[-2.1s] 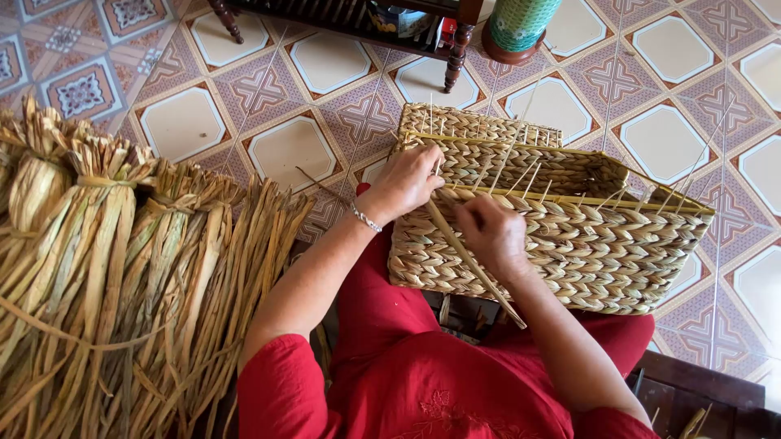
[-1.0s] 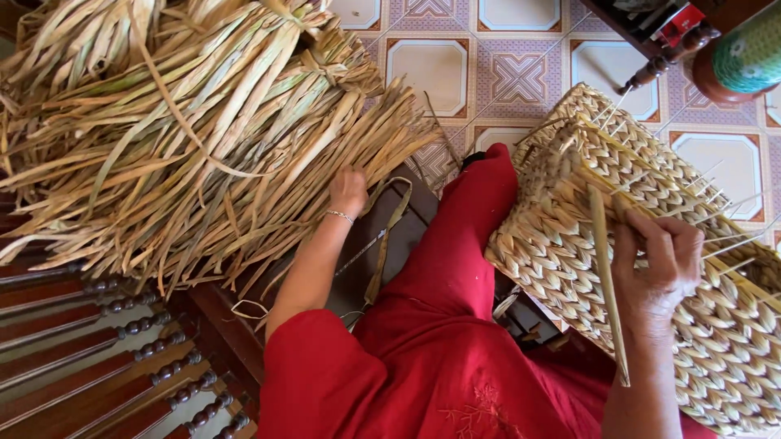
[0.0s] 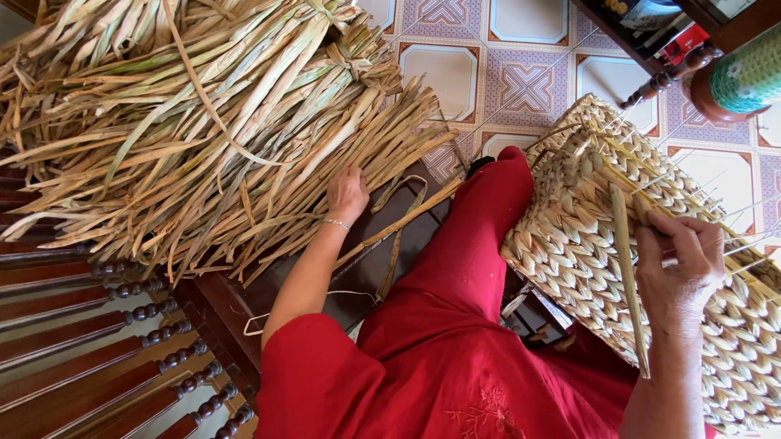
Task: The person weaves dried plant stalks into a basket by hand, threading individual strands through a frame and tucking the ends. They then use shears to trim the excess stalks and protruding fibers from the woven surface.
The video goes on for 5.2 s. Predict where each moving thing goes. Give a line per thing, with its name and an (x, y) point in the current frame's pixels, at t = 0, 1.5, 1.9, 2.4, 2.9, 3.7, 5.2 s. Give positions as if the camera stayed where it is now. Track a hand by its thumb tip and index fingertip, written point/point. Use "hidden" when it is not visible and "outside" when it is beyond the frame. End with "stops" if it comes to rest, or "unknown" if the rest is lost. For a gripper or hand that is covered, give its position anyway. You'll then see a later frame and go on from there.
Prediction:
woven rectangular basket with yellow frame: (653, 274) (726, 335) (726, 335) (720, 325) (726, 323) (723, 327) (692, 326)
short thick dried stalk: (630, 280) (630, 280) (630, 280) (604, 313) (587, 319) (660, 246) hidden
long pale dried stalk: hidden (712, 332) outside (759, 371) (762, 362) (768, 392) (687, 397)
left hand: (361, 178)/(358, 175) (582, 229)/(589, 217) (650, 307)/(694, 300) (640, 220)/(657, 207) (619, 226)/(620, 227) (630, 240)/(647, 236) (622, 215)/(618, 217)
right hand: (646, 234)/(653, 222) outside (659, 324)/(696, 300) (689, 252)/(701, 255) (648, 231)/(662, 243) (707, 253)/(726, 258) (645, 264)/(641, 286)

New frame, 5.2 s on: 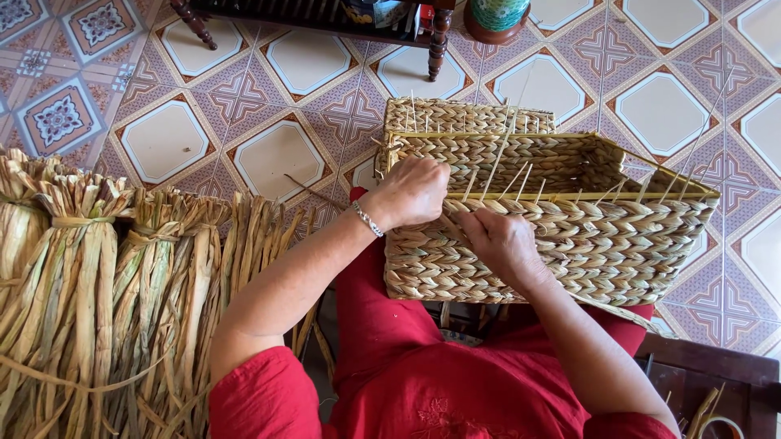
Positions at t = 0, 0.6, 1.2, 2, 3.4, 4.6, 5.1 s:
woven rectangular basket with yellow frame: (543, 226) (537, 221) (535, 223) (533, 222) (529, 225) (521, 224) (522, 224)
long pale dried stalk: (564, 290) (571, 276) (511, 243) (497, 229) (490, 211) (513, 220) (503, 219)
left hand: (433, 184)/(431, 189) (439, 186)/(454, 188) (459, 199)/(456, 189) (459, 185)/(462, 179) (466, 183)/(464, 185) (488, 200)/(485, 184) (472, 187)/(472, 190)
right hand: (461, 216)/(476, 231) (487, 224)/(493, 223) (496, 194)/(505, 192) (494, 237)/(506, 219) (492, 214)/(512, 220) (526, 194)/(535, 192) (511, 214)/(523, 214)

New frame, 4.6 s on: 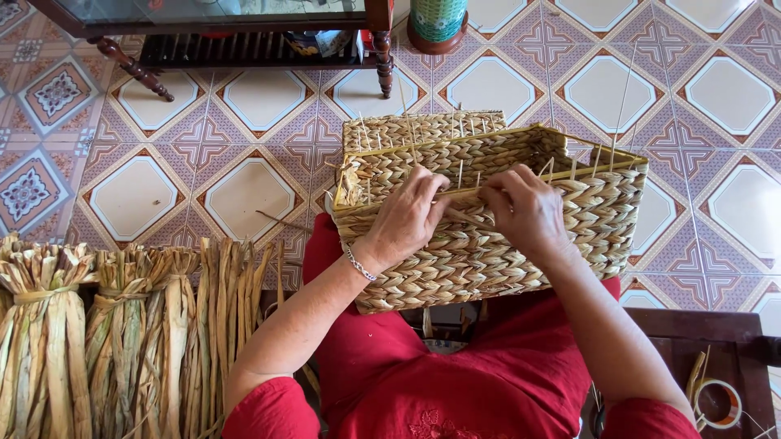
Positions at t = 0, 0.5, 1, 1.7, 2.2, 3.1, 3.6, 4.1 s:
woven rectangular basket with yellow frame: (488, 219) (491, 219) (487, 222) (488, 221) (492, 221) (489, 219) (484, 236) (487, 231)
long pale dried stalk: (471, 218) (464, 219) (472, 209) (476, 213) (474, 218) (516, 266) stops
left hand: (449, 202)/(443, 187) (435, 191)/(434, 194) (447, 194)/(454, 178) (453, 204)/(452, 203) (459, 184)/(454, 179) (338, 211)/(325, 188) (347, 185)/(332, 167) (420, 192)/(399, 205)
right hand: (483, 190)/(491, 187) (473, 212)/(484, 211) (487, 213)/(496, 207) (477, 193)/(497, 192) (480, 211)/(500, 219) (618, 222)/(615, 216) (606, 249)/(602, 249) (609, 254)/(606, 244)

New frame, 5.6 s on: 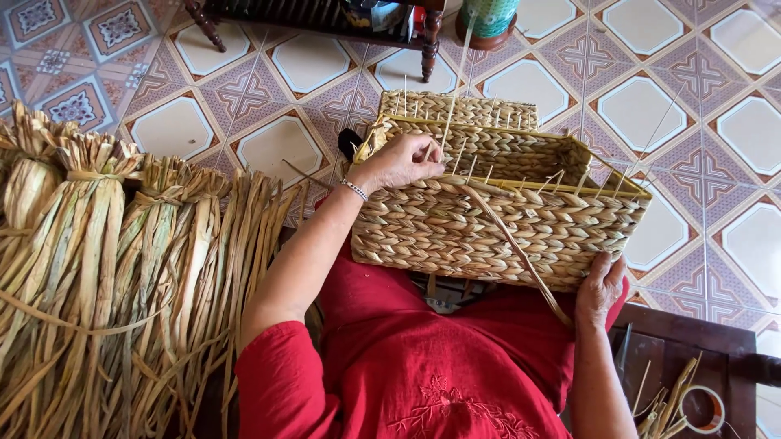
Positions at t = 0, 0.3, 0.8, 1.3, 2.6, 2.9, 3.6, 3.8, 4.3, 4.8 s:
long pale dried stalk: (519, 250) (519, 250) (519, 250) (516, 218) (553, 265) (553, 265) (570, 275) (569, 279) (582, 285) (604, 270)
long flat tan dried stalk: hidden hidden hidden (264, 301) (664, 294) (644, 276) (588, 228) (600, 227) (591, 267) (620, 276)
left hand: (445, 170)/(433, 163) (441, 170)/(434, 164) (239, 212)/(238, 209) (272, 248)/(271, 248) (454, 245)/(453, 236) (478, 181)/(478, 161) (472, 204)/(477, 184) (472, 201)/(479, 195) (472, 182)/(480, 169) (498, 219)/(485, 198)
right hand: (608, 253)/(613, 242) (607, 252)/(613, 242) (563, 249)/(560, 246) (535, 244)/(531, 239) outside outside (488, 194)/(496, 189) (487, 196)/(495, 192) (510, 221)/(517, 208) (528, 181)/(531, 176)

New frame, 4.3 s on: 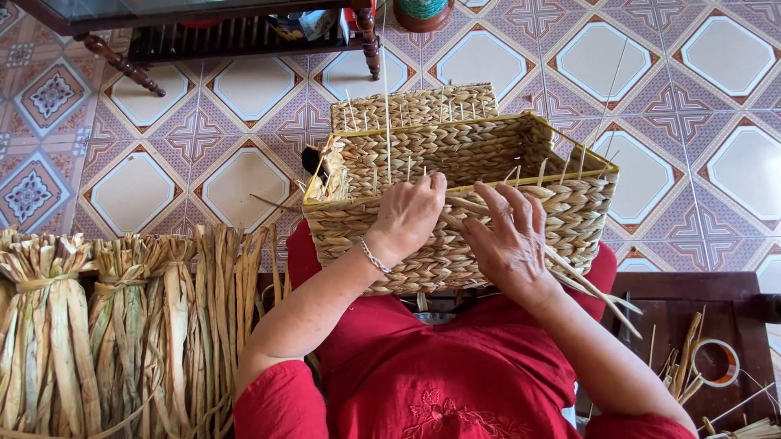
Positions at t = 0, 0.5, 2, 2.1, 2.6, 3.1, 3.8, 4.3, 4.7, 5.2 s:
woven rectangular basket with yellow frame: (459, 205) (460, 209) (462, 213) (462, 214) (458, 213) (459, 210) (461, 218) stops
long pale dried stalk: (556, 276) (575, 257) (544, 249) (534, 248) (515, 247) (531, 252) (525, 255) (530, 251) (530, 244) (541, 249)
long flat tan dried stalk: (559, 261) (588, 267) (504, 252) (522, 263) (498, 285) (471, 266) (470, 272) (477, 275) (477, 278) (451, 266)
left hand: (426, 192)/(431, 177) (459, 227)/(442, 208) (449, 197)/(445, 186) (443, 193)/(445, 193) (439, 210)/(443, 219) (430, 216)/(443, 210) (392, 112)/(387, 111) (451, 218)/(465, 217) (452, 217)/(462, 217) (431, 205)/(426, 204)
right hand: (466, 233)/(468, 221) (474, 188)/(477, 182) (524, 313)/(543, 308) (572, 316)/(576, 313) (522, 261)/(529, 248) (462, 223)/(466, 210) (456, 245)/(458, 223) (452, 255)/(456, 223) (462, 236)/(464, 218) (474, 241)/(474, 223)

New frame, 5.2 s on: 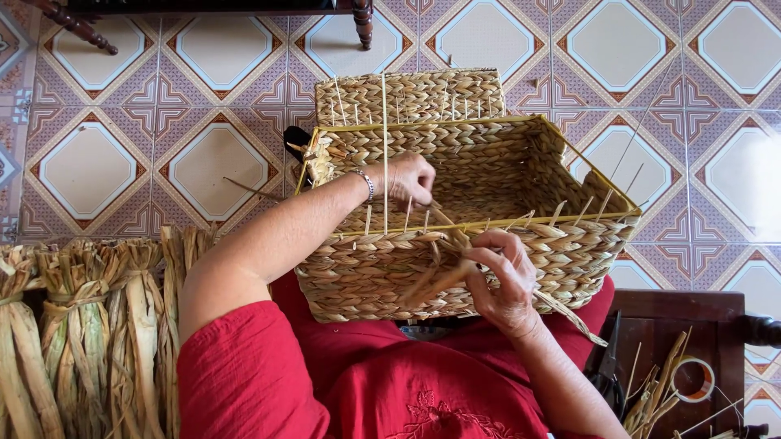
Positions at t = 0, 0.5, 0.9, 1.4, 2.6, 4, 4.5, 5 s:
woven rectangular basket with yellow frame: (464, 219) (472, 224) (473, 223) (480, 224) (472, 234) (473, 236) (447, 237) (444, 238)
long pale dried stalk: (542, 295) (542, 295) (542, 295) (542, 295) (542, 295) (542, 295) (529, 307) (489, 288)
long flat tan dried stalk: (445, 278) (423, 212) (445, 219) (462, 209) (581, 193) (510, 223) (470, 227) (468, 236)
left hand: (425, 202)/(420, 198) (377, 151)/(389, 128) (436, 209)/(423, 209) (457, 172)/(429, 181) (520, 218)/(512, 217) (268, 176)/(258, 165) (438, 235)/(453, 208) (448, 219)/(450, 209)
right hand: (473, 262)/(475, 247) (459, 266)/(470, 244) (460, 258)/(476, 228) (472, 252)/(481, 246) (529, 246)/(541, 230) (529, 228)/(537, 222) (492, 246)/(496, 243) (518, 285)/(485, 260)

